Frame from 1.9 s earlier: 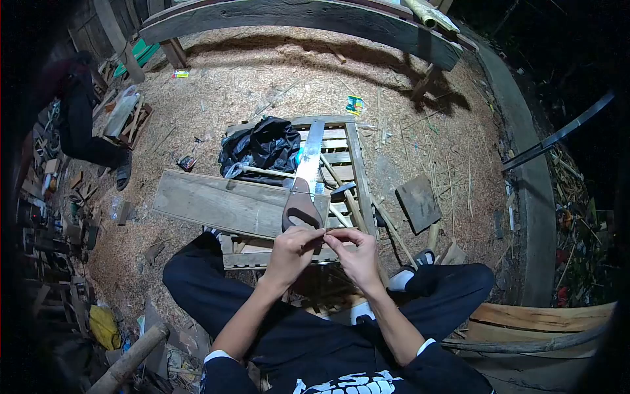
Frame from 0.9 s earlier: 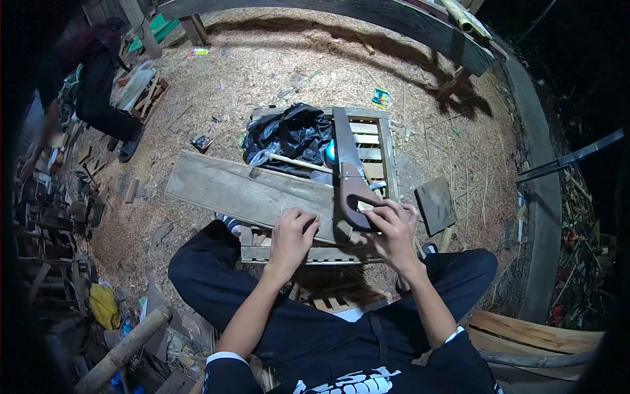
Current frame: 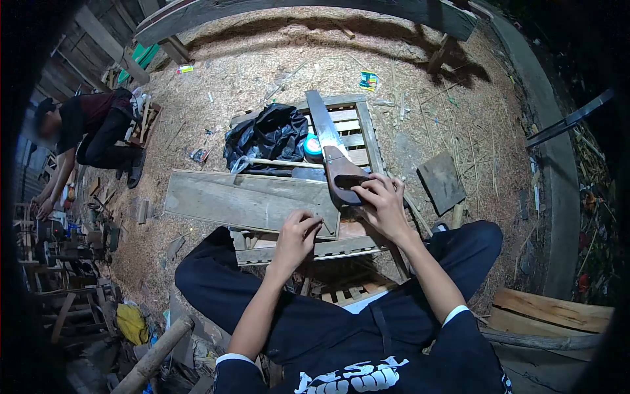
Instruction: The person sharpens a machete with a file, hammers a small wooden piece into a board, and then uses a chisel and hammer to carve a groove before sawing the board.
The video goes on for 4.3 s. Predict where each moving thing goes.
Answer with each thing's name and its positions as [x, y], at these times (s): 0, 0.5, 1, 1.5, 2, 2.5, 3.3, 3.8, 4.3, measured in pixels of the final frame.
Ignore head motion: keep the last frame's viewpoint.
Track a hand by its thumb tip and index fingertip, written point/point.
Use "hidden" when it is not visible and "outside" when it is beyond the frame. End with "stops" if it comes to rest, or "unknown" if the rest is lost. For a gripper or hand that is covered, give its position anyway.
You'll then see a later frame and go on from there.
left hand: [318, 226]/[320, 214] [318, 225]/[320, 215] [318, 225]/[321, 214] [319, 225]/[322, 215] [316, 227]/[322, 215] [315, 228]/[323, 213] [315, 230]/[308, 196] [319, 232]/[312, 199] [315, 232]/[314, 199]
right hand: [362, 208]/[355, 186] [362, 206]/[355, 186] [361, 208]/[355, 186] [359, 208]/[353, 185] [358, 208]/[351, 185] [356, 208]/[351, 185] [330, 231]/[327, 219] stops

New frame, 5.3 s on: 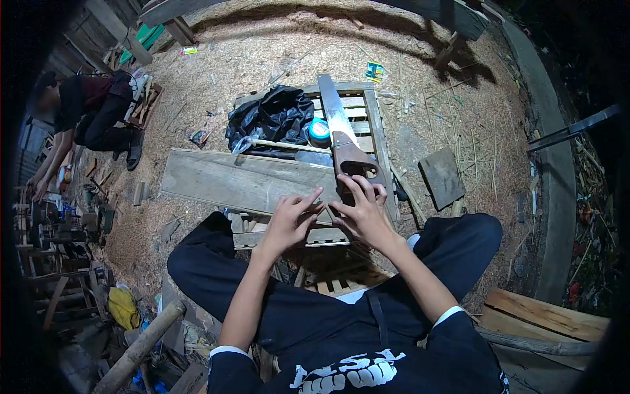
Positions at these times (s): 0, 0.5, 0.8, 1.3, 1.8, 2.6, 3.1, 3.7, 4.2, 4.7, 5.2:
long weathered wooden board: [251, 184] [251, 184] [251, 184] [251, 184] [251, 184] [251, 184] [241, 186] [235, 184] [238, 188] [232, 183] [327, 148]
left hand: [315, 216]/[322, 185] [314, 215]/[322, 186] [313, 216]/[322, 187] [315, 217]/[321, 186] [317, 219]/[320, 183] [318, 215]/[303, 173] [295, 221]/[272, 206] [287, 218]/[253, 203] [277, 219]/[243, 218] [262, 234]/[241, 239] [310, 229]/[296, 222]
right hand: [338, 218]/[334, 203] [337, 218]/[333, 203] [337, 218]/[334, 203] [336, 218]/[335, 203] [335, 223]/[332, 201] [327, 213]/[320, 196] [308, 176]/[312, 168] [304, 178]/[309, 168] [319, 174]/[323, 166] [340, 176]/[339, 164] [367, 179]/[369, 172]

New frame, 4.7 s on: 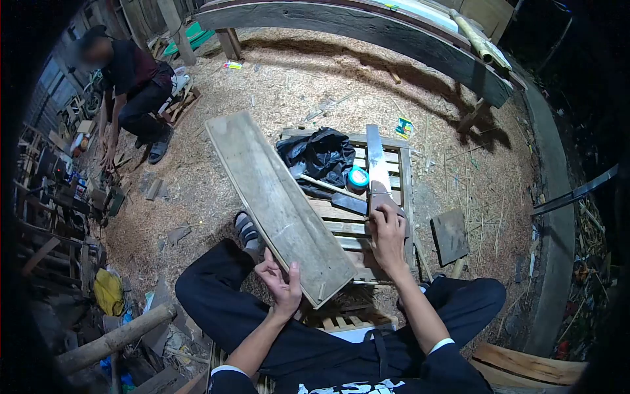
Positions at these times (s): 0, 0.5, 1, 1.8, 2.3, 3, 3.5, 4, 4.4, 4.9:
long weathered wooden board: [278, 209] [374, 196] [427, 264] [399, 263] [403, 262] [396, 261] stops
small wooden peg: [322, 291] [322, 291] [322, 291] [322, 291] [322, 291] [327, 253] stops
small wooden peg: hidden hidden [407, 226] [396, 216] [370, 231] [333, 251] stops
left hand: [294, 261]/[274, 261] [343, 264]/[334, 256] [371, 280]/[370, 278] [346, 290]/[344, 230] [330, 269]/[322, 227] [331, 261]/[324, 236] [330, 258]/[321, 235] stops
right hand: [371, 222]/[372, 211] [399, 229]/[403, 223] [396, 240]/[400, 231] [395, 220]/[400, 210] [363, 240]/[370, 235] [337, 255]/[339, 241] stops

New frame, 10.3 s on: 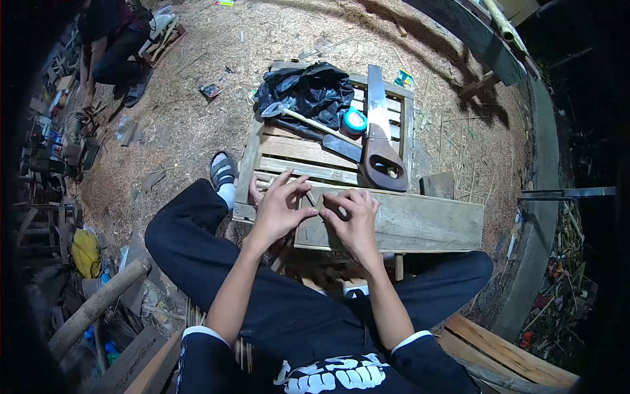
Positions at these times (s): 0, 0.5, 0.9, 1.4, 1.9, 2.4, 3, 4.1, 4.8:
long weathered wooden board: [389, 221] [389, 221] [389, 221] [389, 221] [389, 221] [397, 223] [406, 226] [383, 218] [380, 250]
left hand: [317, 211]/[308, 188] [313, 210]/[308, 190] [313, 207]/[307, 189] [311, 206]/[307, 189] [311, 214]/[307, 187] [325, 253]/[325, 196] [314, 248]/[327, 195] [276, 247]/[288, 192] [265, 263]/[287, 207]
right hand: [323, 211]/[327, 193] [323, 210]/[327, 194] [321, 214]/[325, 194] [319, 214]/[324, 194] [318, 214]/[326, 195] [333, 222]/[341, 192] [388, 256]/[413, 212] [439, 235]/[461, 215] [424, 270]/[424, 264]

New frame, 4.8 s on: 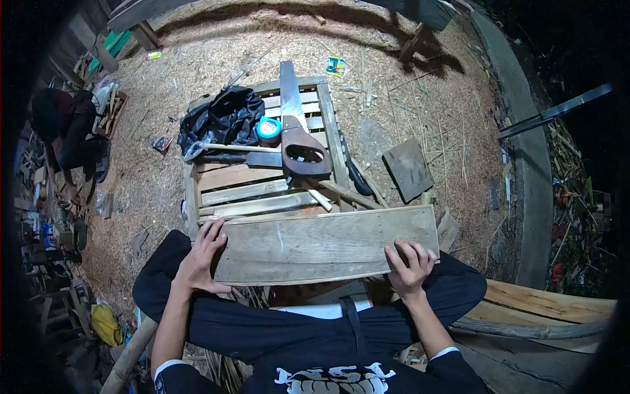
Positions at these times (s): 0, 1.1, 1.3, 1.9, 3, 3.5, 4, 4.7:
long weathered wooden board: [327, 247] [302, 239] [303, 241] [302, 233] [300, 225] [289, 226] stops
left hand: [231, 288]/[226, 233] [218, 266]/[215, 212] [216, 263]/[218, 210] [219, 262]/[220, 208] [227, 243]/[221, 214] [218, 235]/[210, 209] stops
right hand: [390, 253]/[387, 247] [339, 267]/[314, 217] [337, 275]/[310, 222] [338, 265]/[313, 219] [257, 238]/[247, 218] [224, 225]/[217, 214] stops

